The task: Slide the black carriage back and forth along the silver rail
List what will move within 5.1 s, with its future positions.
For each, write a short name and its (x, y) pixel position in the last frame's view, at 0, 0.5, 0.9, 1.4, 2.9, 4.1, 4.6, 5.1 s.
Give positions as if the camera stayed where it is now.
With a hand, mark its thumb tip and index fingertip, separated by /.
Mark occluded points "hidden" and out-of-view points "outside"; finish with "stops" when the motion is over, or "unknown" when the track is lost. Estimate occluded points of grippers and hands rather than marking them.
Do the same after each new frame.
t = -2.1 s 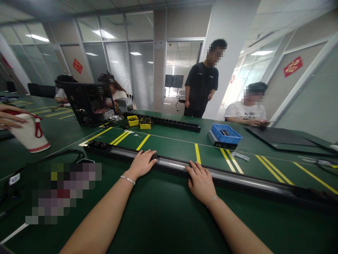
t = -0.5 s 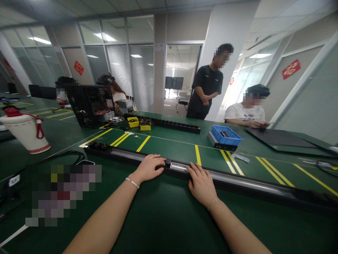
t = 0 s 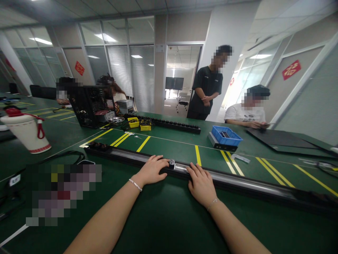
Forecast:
small black carriage: (172, 164) (179, 166) (183, 166) (183, 166) (208, 170) hidden hidden hidden
left hand: (165, 175)/(169, 168) (168, 180)/(176, 168) (170, 182)/(179, 167) (172, 182)/(177, 163) (173, 175)/(174, 161) stops
right hand: (192, 180)/(186, 168) (192, 180)/(184, 166) (189, 182)/(180, 166) (189, 182)/(179, 168) (198, 179)/(197, 168) (223, 169)/(230, 173) (254, 172)/(263, 179) unknown

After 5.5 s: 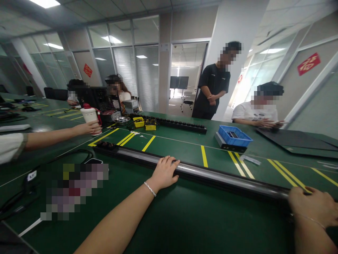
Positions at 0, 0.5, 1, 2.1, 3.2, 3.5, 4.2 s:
small black carriage: (114, 148) (114, 148) (114, 148) (115, 148) (115, 148) (116, 148) (130, 150)
left hand: (178, 176)/(180, 162) (176, 167)/(176, 162) (128, 152)/(118, 148) (128, 152)/(120, 150) (128, 152)/(124, 150) (130, 151)/(126, 150) (134, 151)/(128, 150)

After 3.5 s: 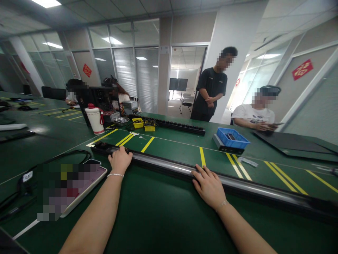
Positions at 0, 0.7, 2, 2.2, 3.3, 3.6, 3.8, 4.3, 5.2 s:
small black carriage: (116, 149) (129, 151) (133, 153) (134, 154) (141, 155) (142, 156) (144, 157) (150, 158) (155, 160)
left hand: (129, 152)/(125, 151) (133, 152)/(127, 151) (137, 154)/(132, 149) (138, 154)/(133, 149) (145, 155)/(142, 150) (144, 155)/(144, 155) (145, 156)/(145, 156) (148, 158)/(148, 157) (152, 162)/(153, 159)

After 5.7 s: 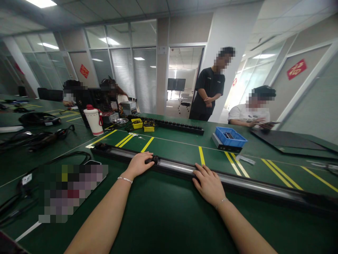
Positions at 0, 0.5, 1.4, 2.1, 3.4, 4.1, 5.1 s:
small black carriage: (155, 160) (159, 161) (168, 163) (174, 165) (185, 166) (187, 168) (199, 168)
left hand: (153, 162)/(153, 159) (155, 164)/(157, 161) (164, 172)/(167, 163) (166, 175)/(171, 165) (175, 181)/(181, 167) stops

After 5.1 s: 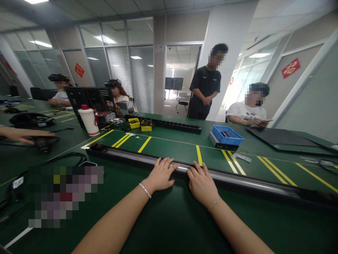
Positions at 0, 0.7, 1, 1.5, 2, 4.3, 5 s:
small black carriage: (196, 167) (209, 171) (223, 175) (235, 178) hidden hidden hidden
right hand: (190, 178)/(187, 172) (197, 181)/(197, 175) (203, 181)/(207, 177) (210, 185)/(216, 179) (220, 175)/(228, 179) unknown

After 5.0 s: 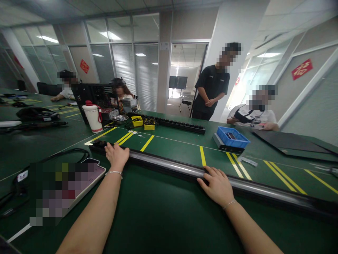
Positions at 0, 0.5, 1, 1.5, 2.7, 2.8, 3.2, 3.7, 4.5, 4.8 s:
small black carriage: (104, 145) (103, 146) (106, 145) (104, 145) (116, 147) (117, 147) (121, 149) (126, 150) (128, 153) (130, 154)
left hand: (127, 148)/(116, 144) (122, 148)/(111, 146) (122, 147)/(111, 148) (120, 148)/(106, 144) (120, 148)/(113, 146) (121, 148)/(115, 146) (126, 149)/(120, 148) (131, 149)/(127, 148) (133, 152)/(128, 147) (134, 153)/(130, 148)
right hand: (199, 178)/(203, 180) (199, 179)/(203, 180) (199, 179)/(203, 180) (199, 178)/(203, 180) (204, 172)/(202, 167) stops

